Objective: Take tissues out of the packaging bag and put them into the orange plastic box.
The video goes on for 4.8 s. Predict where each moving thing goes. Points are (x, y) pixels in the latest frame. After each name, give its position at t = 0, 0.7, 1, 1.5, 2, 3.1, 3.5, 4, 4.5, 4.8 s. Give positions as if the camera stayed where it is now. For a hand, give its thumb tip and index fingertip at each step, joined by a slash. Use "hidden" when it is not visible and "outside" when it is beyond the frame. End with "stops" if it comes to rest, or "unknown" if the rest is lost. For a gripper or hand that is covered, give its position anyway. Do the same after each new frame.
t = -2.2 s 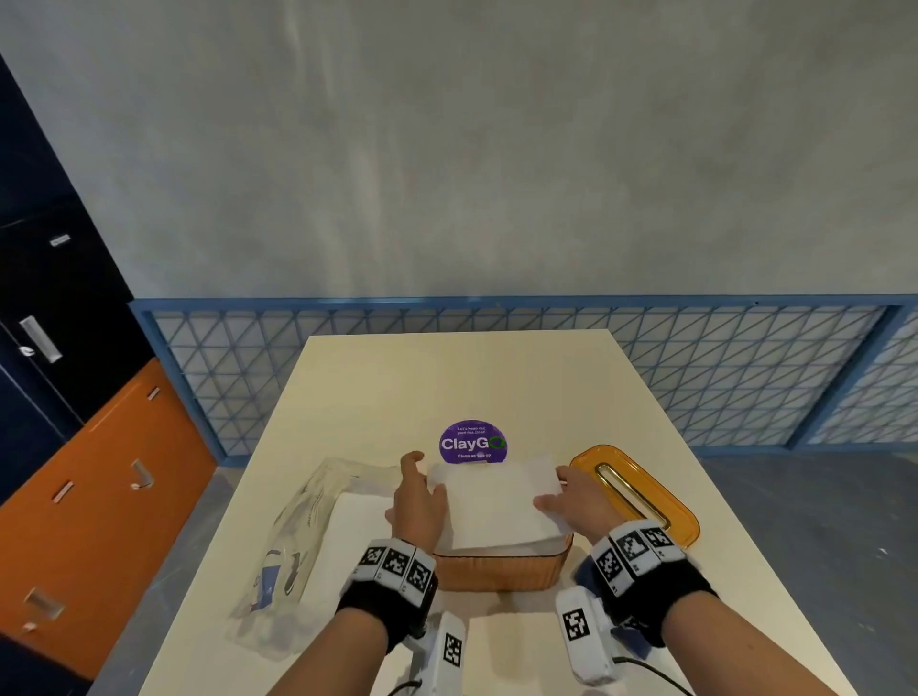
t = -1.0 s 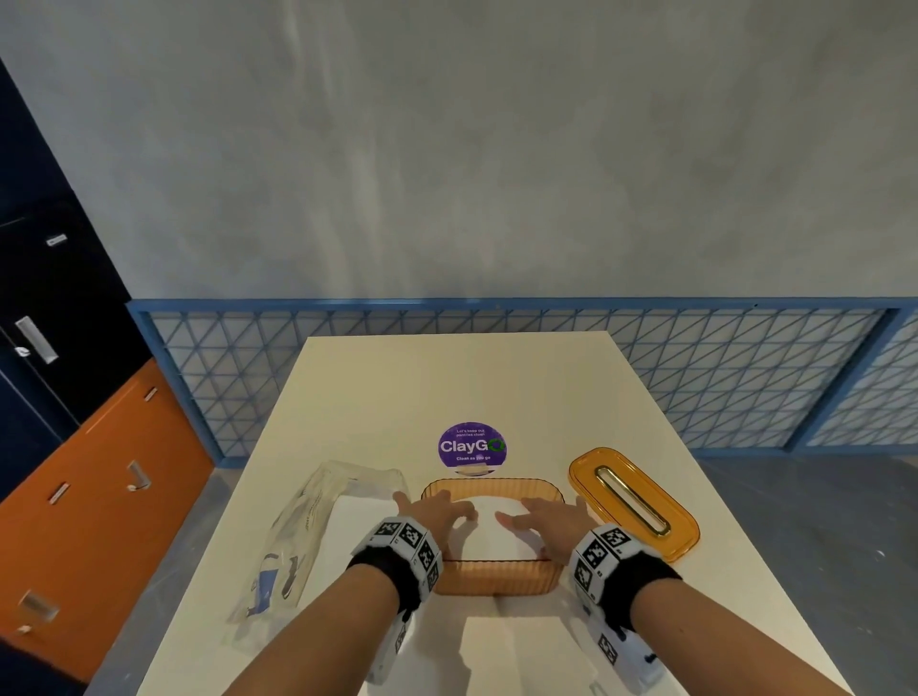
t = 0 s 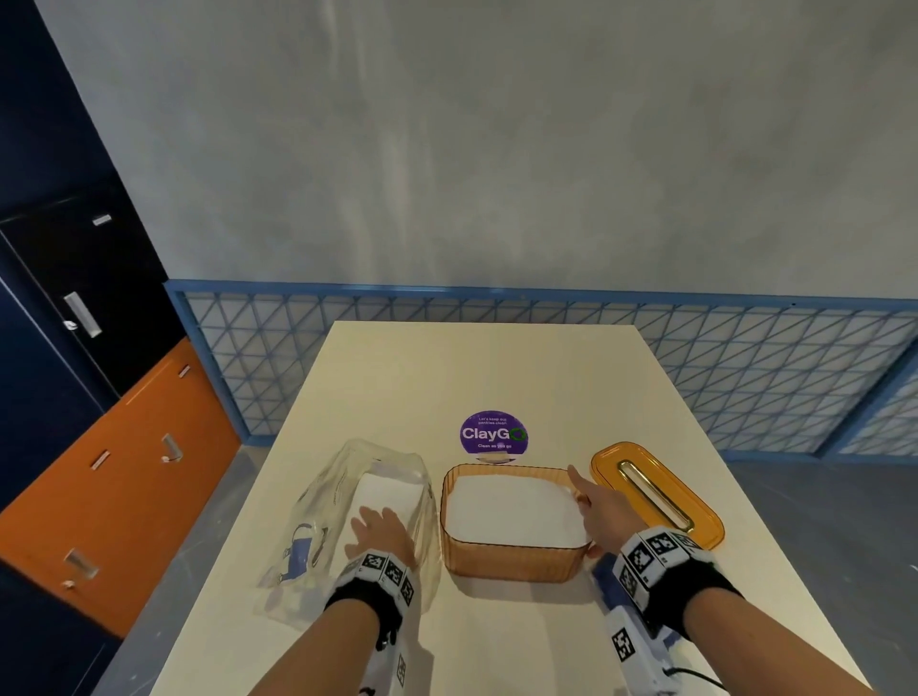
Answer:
white tissue sheet: (382, 514) (376, 500) (402, 468) (512, 468) (530, 470) (526, 484) (524, 504) (523, 507) (514, 515) (516, 513)
left hand: (398, 537)/(380, 506) (374, 503)/(374, 506) (395, 447)/(389, 452) (452, 431)/(463, 433) (499, 438)/(475, 415) (469, 472)/(470, 447) (464, 478)/(443, 437) (476, 481)/(479, 435) (457, 527)/(497, 494) (465, 514)/(500, 484)
right hand: (585, 503)/(572, 459) (588, 510)/(572, 458) (534, 469)/(536, 418) (541, 421)/(534, 415) (555, 449)/(548, 436) (569, 482)/(564, 465) (571, 493)/(571, 475) (563, 489)/(556, 447) (558, 534)/(529, 493) (562, 536)/(526, 491)

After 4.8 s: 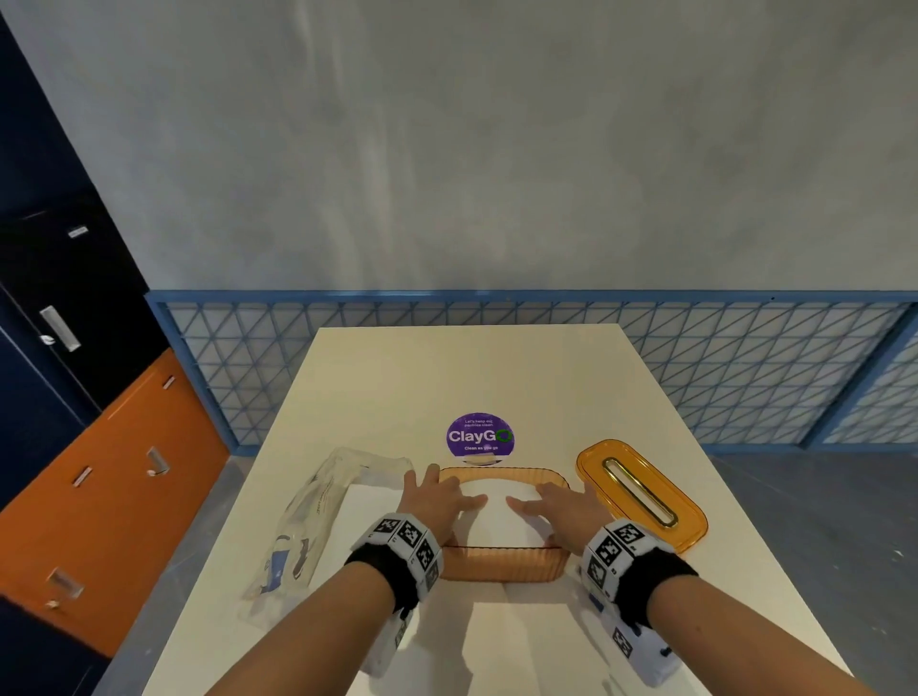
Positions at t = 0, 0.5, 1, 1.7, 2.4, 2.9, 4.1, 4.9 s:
white tissue sheet: (357, 525) (357, 525) (357, 525) (361, 513) (464, 501) (494, 464) (511, 487) (506, 508)
left hand: (450, 518)/(485, 486) (377, 519)/(359, 503) (395, 550)/(376, 533) (376, 539)/(372, 521) (442, 428)/(442, 438) (465, 462)/(449, 403) (451, 484)/(450, 443) (444, 493)/(444, 441)
right hand: (547, 535)/(510, 492) (565, 495)/(561, 464) (566, 500)/(558, 467) (567, 499)/(560, 466) (471, 428)/(468, 419) (533, 416)/(522, 405) (547, 487)/(549, 465) (543, 507)/(553, 475)

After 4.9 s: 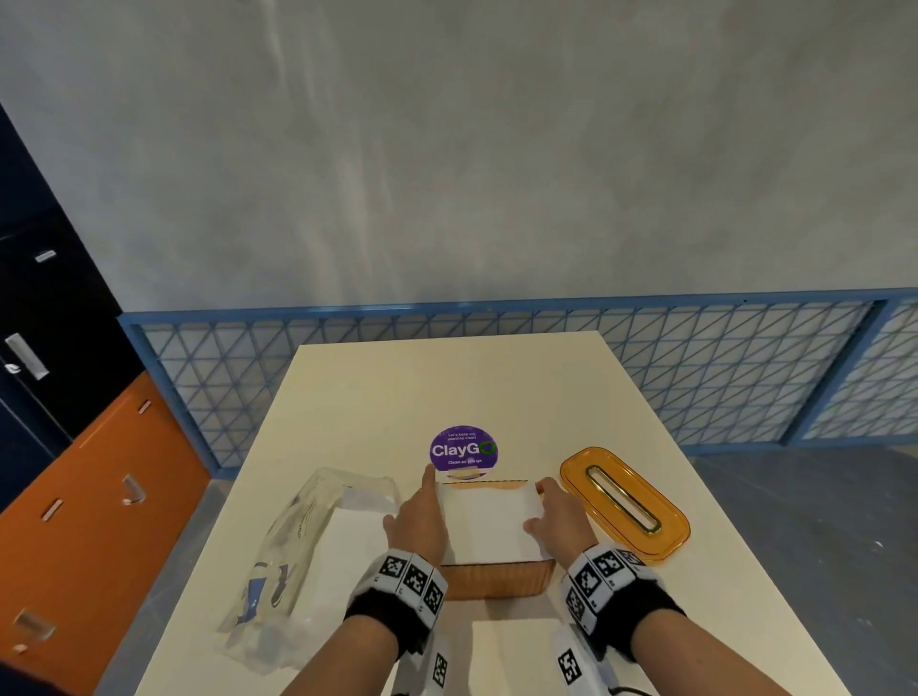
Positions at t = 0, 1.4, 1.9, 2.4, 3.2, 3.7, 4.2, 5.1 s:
white tissue sheet: (344, 554) (344, 554) (344, 554) (344, 554) (344, 554) (328, 519) (328, 504) (367, 536)
left hand: (427, 510)/(426, 457) (433, 542)/(461, 499) (366, 515)/(383, 491) (385, 569)/(361, 548) (369, 563)/(362, 536) (367, 565)/(360, 533) (371, 542)/(367, 537) (408, 463)/(413, 466)
right hand: (526, 519)/(537, 486) (523, 547)/(496, 509) (532, 494)/(523, 467) (549, 507)/(544, 480) (551, 510)/(546, 478) (552, 517)/(548, 478) (551, 513)/(546, 475) (441, 471)/(434, 461)

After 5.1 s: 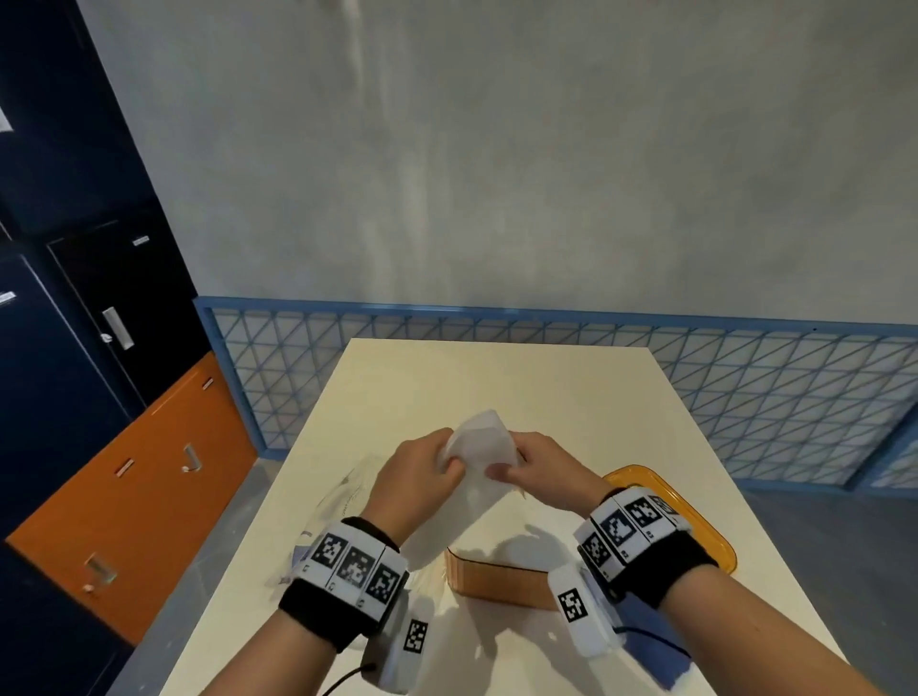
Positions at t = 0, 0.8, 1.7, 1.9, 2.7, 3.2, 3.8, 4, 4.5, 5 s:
white tissue sheet: (463, 485) (523, 498) (523, 506) (525, 503) (524, 513) (523, 516) (511, 506) (508, 509) (523, 495) (530, 494)
left hand: (455, 455)/(458, 459) (479, 500)/(485, 480) (463, 509)/(459, 501) (469, 503)/(480, 458) (510, 554)/(513, 527) (514, 529)/(512, 532) (476, 580)/(485, 537) (471, 513)/(454, 480) (457, 487)/(460, 490) (478, 550)/(486, 487)
right hand: (485, 467)/(479, 457) (567, 514)/(559, 506) (569, 530)/(581, 532) (569, 531)/(583, 505) (546, 539)/(538, 511) (543, 540)/(537, 526) (536, 555)/(514, 527) (539, 553)/(507, 520) (539, 557)/(507, 521) (534, 561)/(512, 520)

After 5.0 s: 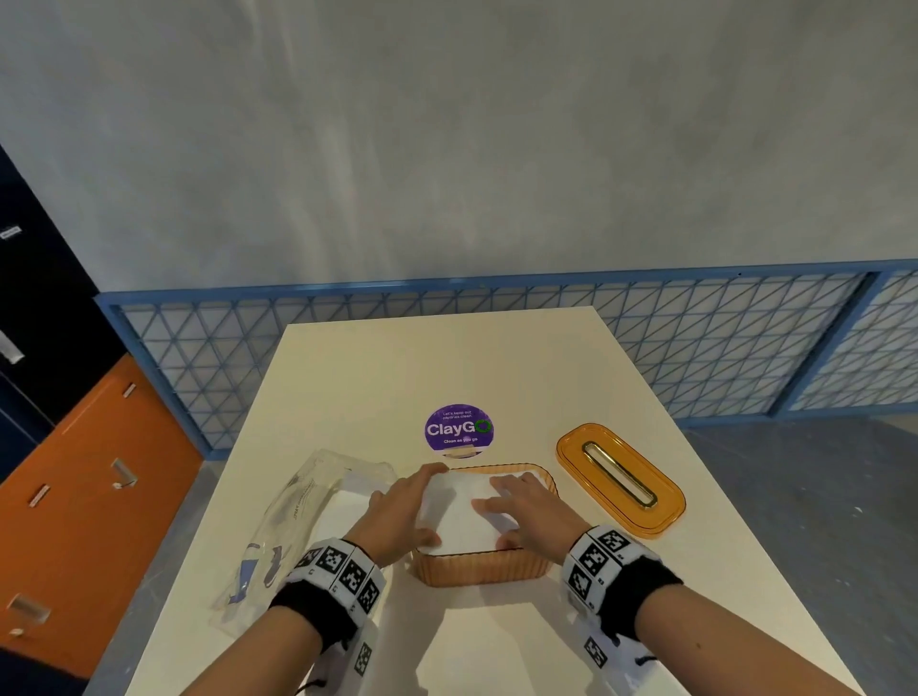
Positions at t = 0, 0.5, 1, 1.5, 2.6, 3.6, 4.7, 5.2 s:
left hand: (441, 535)/(443, 469) (460, 515)/(452, 454) (450, 486)/(453, 489) (438, 530)/(453, 487) (448, 527)/(466, 505) (461, 529)/(461, 506) (443, 563)/(447, 545) (447, 487)/(447, 501)
right hand: (498, 536)/(473, 499) (510, 528)/(468, 510) (509, 532)/(478, 491) (512, 527)/(499, 462) (509, 518)/(499, 474) (509, 511)/(494, 479) (515, 508)/(511, 504) (517, 503)/(518, 508)

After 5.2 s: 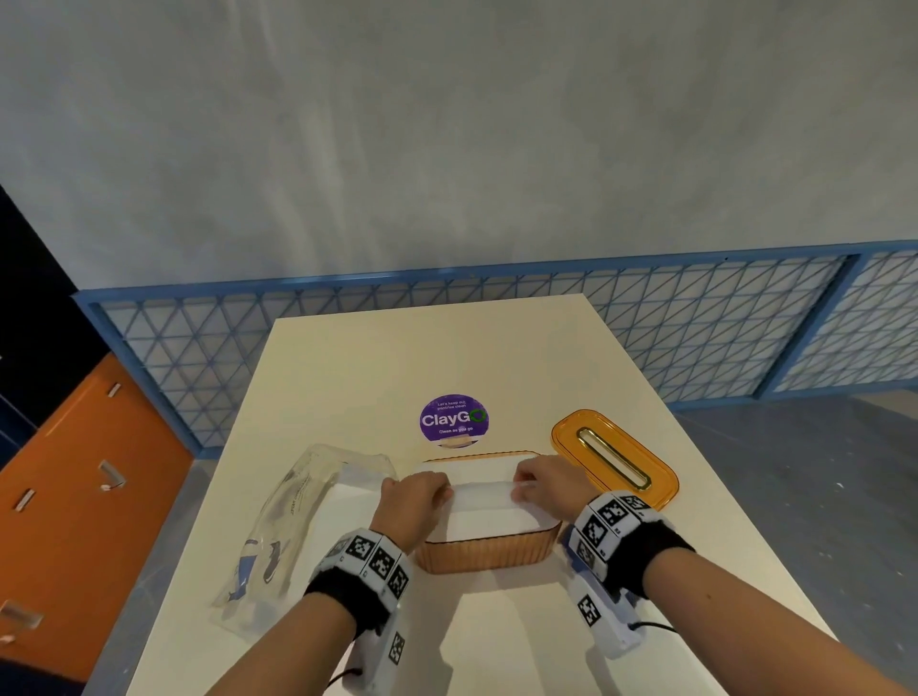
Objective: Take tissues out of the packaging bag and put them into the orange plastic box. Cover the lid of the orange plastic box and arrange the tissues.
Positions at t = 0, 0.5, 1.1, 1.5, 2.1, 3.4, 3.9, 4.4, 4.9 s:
white tissue sheet: (482, 498) (489, 499) (485, 499) (495, 500) (514, 497) (498, 494) (473, 493) stops
orange slotted plastic lid: (614, 458) (614, 458) (614, 458) (614, 458) (621, 460) (482, 477) (460, 494) (485, 498) (485, 500)
left hand: (445, 476)/(446, 491) (425, 572)/(453, 522) (474, 525)/(466, 487) (496, 512)/(482, 486) (502, 513)/(492, 481) (487, 527)/(491, 515) (394, 509)/(389, 491) (420, 505)/(418, 490) (466, 490)/(470, 469)
right hand: (515, 490)/(516, 494) (512, 482)/(517, 466) (546, 515)/(525, 500) (540, 529)/(521, 515) (599, 447)/(598, 420) (525, 531)/(492, 429) (507, 543)/(462, 443) (514, 523)/(488, 459) (500, 510)/(493, 504)

